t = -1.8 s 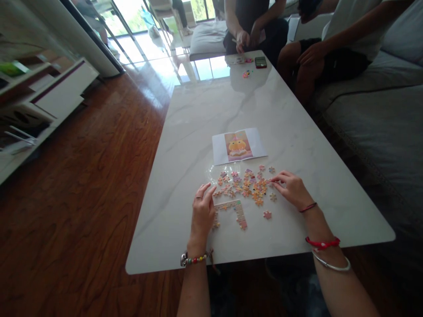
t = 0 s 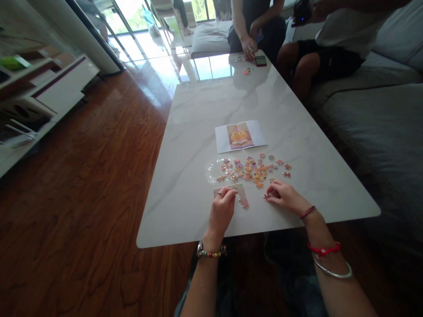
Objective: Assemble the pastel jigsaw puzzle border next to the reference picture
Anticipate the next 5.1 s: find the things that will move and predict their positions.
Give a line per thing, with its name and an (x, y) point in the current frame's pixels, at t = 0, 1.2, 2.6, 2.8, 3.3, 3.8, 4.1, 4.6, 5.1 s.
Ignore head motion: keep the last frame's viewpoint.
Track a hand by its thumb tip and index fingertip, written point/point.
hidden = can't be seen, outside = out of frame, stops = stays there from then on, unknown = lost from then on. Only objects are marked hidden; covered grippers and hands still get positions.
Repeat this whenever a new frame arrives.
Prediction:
pink jigsaw piece: (267, 196) (248, 197) (250, 213) (250, 214) (249, 216) (231, 219) (228, 221) (222, 218) (224, 217)
left hand: (234, 196)/(239, 195) (243, 199)/(243, 196) (218, 190)/(221, 185) (218, 190)/(221, 185) (214, 190)/(216, 185) (208, 192)/(211, 188) (205, 194)/(208, 188) (216, 202)/(221, 198) (217, 202)/(220, 197)
right hand: (268, 198)/(269, 197) (252, 202)/(248, 196) (253, 214)/(246, 208) (251, 215)/(247, 210) (249, 216)/(252, 217) (231, 221)/(235, 219) (228, 219)/(233, 220) (221, 218)/(225, 219) (223, 218)/(227, 216)

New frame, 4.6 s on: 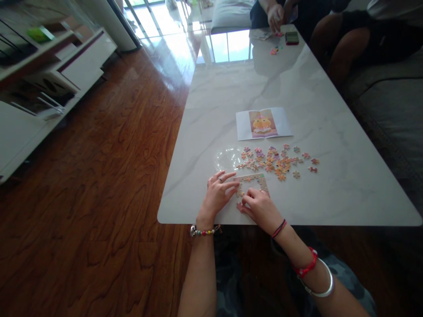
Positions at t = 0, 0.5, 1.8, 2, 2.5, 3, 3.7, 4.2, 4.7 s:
left hand: (235, 189)/(240, 185) (235, 189)/(239, 184) (255, 157)/(251, 138) (257, 154)/(253, 131) (258, 148)/(253, 124) (259, 170)/(260, 167) (252, 174)/(251, 177) (235, 160)/(237, 161) (223, 160)/(227, 160)
right hand: (240, 205)/(244, 206) (242, 205)/(245, 204) (280, 142)/(285, 130) (281, 139)/(285, 128) (283, 136)/(286, 124) (298, 160)/(297, 155) (317, 158)/(310, 163) (309, 161)/(303, 159) (286, 163)/(286, 160)

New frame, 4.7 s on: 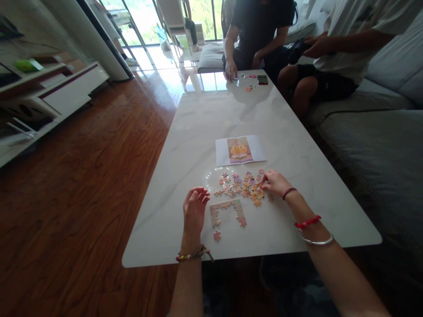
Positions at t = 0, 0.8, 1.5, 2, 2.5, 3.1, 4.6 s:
pink jigsaw piece: (217, 236) (217, 236) (217, 236) (217, 236) (217, 236) (220, 242) (245, 236)
pink and yellow jigsaw edge piece: (263, 183) (220, 228) (216, 229) stops
left hand: (196, 193)/(201, 192) (209, 219)/(206, 203) (213, 226)/(215, 218) (214, 225)/(215, 216) (216, 227)/(215, 216) (215, 227)/(217, 216) (217, 226)/(221, 216)
right hand: (263, 188)/(263, 185) (222, 227)/(227, 228) (217, 228)/(218, 231) (218, 228)/(220, 232) (219, 230)/(221, 231) (219, 242)/(224, 246) (246, 238)/(250, 236)

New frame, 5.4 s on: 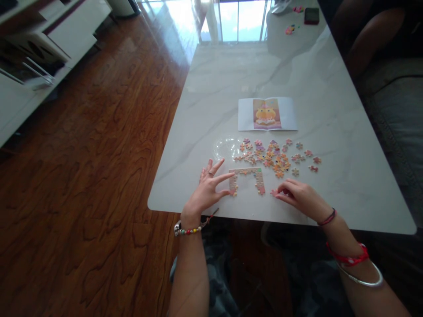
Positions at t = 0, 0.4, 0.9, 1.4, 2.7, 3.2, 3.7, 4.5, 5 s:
pink jigsaw piece: (274, 193) (296, 182) stops
yellow-orange jigsaw piece: hidden hidden hidden (288, 165) (235, 194) stops
left hand: (231, 192)/(237, 175) (234, 191)/(238, 183) (234, 184)/(239, 174) (233, 169)/(236, 162) (235, 194)/(237, 191) stops
right hand: (278, 195)/(282, 196) (300, 185)/(301, 186) (304, 161)/(300, 159) (289, 164)/(287, 165) (238, 196)/(237, 200) (238, 196)/(239, 200) (238, 196)/(239, 198) (239, 198)/(238, 199) (240, 204)/(233, 199)

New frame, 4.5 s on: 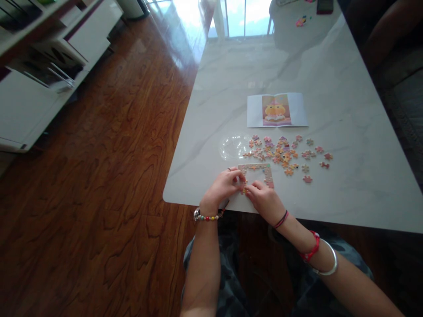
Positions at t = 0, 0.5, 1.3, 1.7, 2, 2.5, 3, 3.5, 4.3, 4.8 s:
partly assembled puzzle border: (254, 166) (254, 166) (259, 167) (264, 167) (269, 168) (275, 169) stops
yellow-orange jigsaw piece: (244, 190) (244, 190) (245, 190) (250, 191) (254, 192) (260, 191) stops
left hand: (243, 187)/(245, 184) (243, 186)/(246, 185) (244, 186)/(251, 168) (248, 188)/(256, 167) (253, 188)/(261, 168) (259, 189)/(267, 167) (259, 167)/(263, 151) (255, 160)/(262, 155) (252, 157)/(258, 149) (248, 151)/(248, 142)
right hand: (248, 192)/(247, 194) (250, 198)/(243, 194) (270, 188)/(266, 177) (277, 189)/(273, 177) (281, 191)/(279, 180) (287, 190)/(284, 176) (301, 168)/(295, 160) (293, 161)/(287, 155) (324, 150)/(321, 144) (326, 157)/(326, 153)

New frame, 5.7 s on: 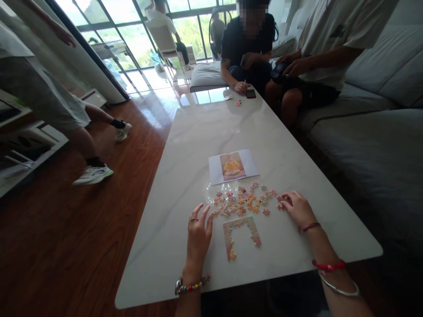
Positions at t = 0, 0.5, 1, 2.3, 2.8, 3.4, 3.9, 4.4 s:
pink jigsaw piece: (266, 212) (266, 212) (266, 212) (262, 244) (261, 251) (262, 251) (245, 262) (244, 258)
left hand: (211, 216)/(211, 206) (211, 216)/(211, 207) (210, 219)/(210, 209) (241, 240)/(245, 231) (234, 244)/(238, 234) (228, 239)/(231, 229) (221, 239)/(224, 229) (231, 251)/(235, 241)
right hand: (282, 200)/(281, 198) (279, 197)/(276, 192) (279, 197)/(277, 196) (265, 248)/(267, 245) (262, 253)/(264, 251) (263, 253)/(264, 251) (246, 262)/(249, 261) (245, 259)/(248, 257)

